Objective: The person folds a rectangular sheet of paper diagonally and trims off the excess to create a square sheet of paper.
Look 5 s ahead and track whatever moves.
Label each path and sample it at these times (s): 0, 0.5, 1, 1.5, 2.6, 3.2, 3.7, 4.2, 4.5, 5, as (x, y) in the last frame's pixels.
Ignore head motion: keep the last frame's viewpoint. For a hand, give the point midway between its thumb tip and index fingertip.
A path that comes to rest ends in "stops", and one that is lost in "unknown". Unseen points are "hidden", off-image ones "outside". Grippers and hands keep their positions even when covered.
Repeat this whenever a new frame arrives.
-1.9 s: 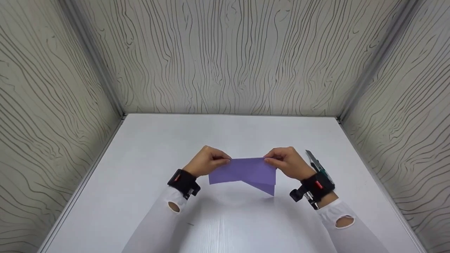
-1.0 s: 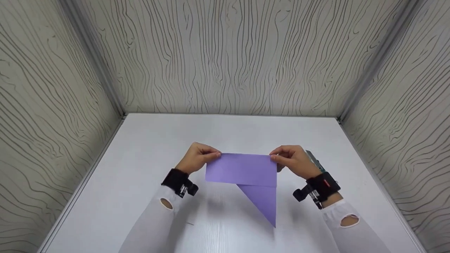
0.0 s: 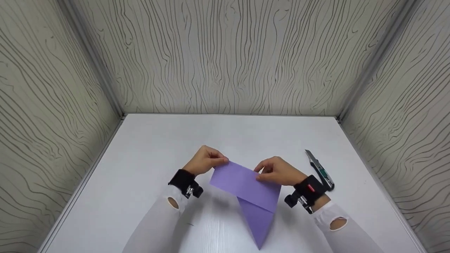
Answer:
folded purple paper sheet: (250, 193) (249, 185) (251, 175) (254, 182) (254, 177) (254, 177) (254, 177) (254, 177) (252, 176) (247, 173)
black and teal utility knife: (321, 171) (321, 171) (321, 171) (321, 171) hidden (319, 167) (314, 167) (295, 166) (287, 171) (277, 182)
left hand: (233, 168) (234, 153) (242, 166) (252, 204) (248, 203) (248, 204) (248, 204) (248, 204) (249, 203) (245, 198)
right hand: (261, 182) (263, 179) (270, 173) (273, 183) (306, 161) (324, 178) (318, 179) (299, 175) (291, 180) (281, 192)

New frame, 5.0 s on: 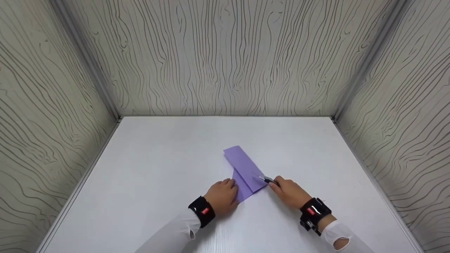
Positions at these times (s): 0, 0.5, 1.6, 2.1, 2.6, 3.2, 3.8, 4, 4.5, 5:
folded purple paper sheet: (243, 174) (238, 170) (236, 171) (235, 169) stops
black and teal utility knife: (272, 182) (264, 193) (274, 183) (274, 184) (273, 185) (271, 188) stops
left hand: (242, 199) (240, 196) (239, 201) (252, 193) (247, 196) (245, 198) stops
right hand: (278, 193) (270, 204) (281, 195) (280, 196) (281, 197) (278, 200) stops

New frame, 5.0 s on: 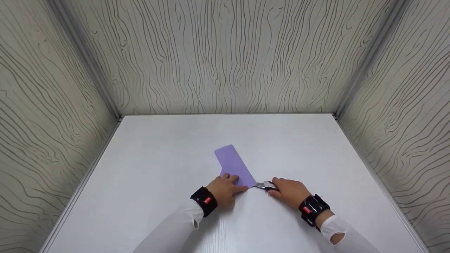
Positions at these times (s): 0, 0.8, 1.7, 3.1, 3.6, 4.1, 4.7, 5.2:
left hand: (246, 198) (244, 198) (241, 199) (242, 188) stops

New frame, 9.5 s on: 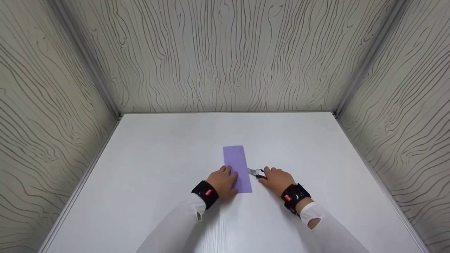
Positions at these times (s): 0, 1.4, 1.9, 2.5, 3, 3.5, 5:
folded purple paper sheet: (238, 171) (238, 179) (238, 179) (238, 179) (238, 179) (238, 179) (239, 189)
left hand: (242, 187) (242, 193) (243, 194) (243, 194) (243, 194) (243, 194) (245, 198)

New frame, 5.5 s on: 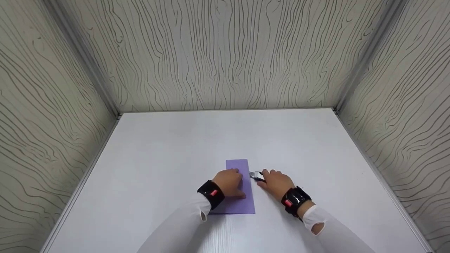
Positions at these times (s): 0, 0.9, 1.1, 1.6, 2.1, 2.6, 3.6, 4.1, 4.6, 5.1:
black and teal utility knife: (260, 177) (260, 173) (261, 174) (261, 171) (260, 170) (259, 168) (259, 167) (259, 166) (261, 165) (280, 159)
right hand: (267, 187) (267, 184) (268, 184) (267, 182) (266, 179) (265, 178) (266, 176) (267, 175) (268, 175) (290, 169)

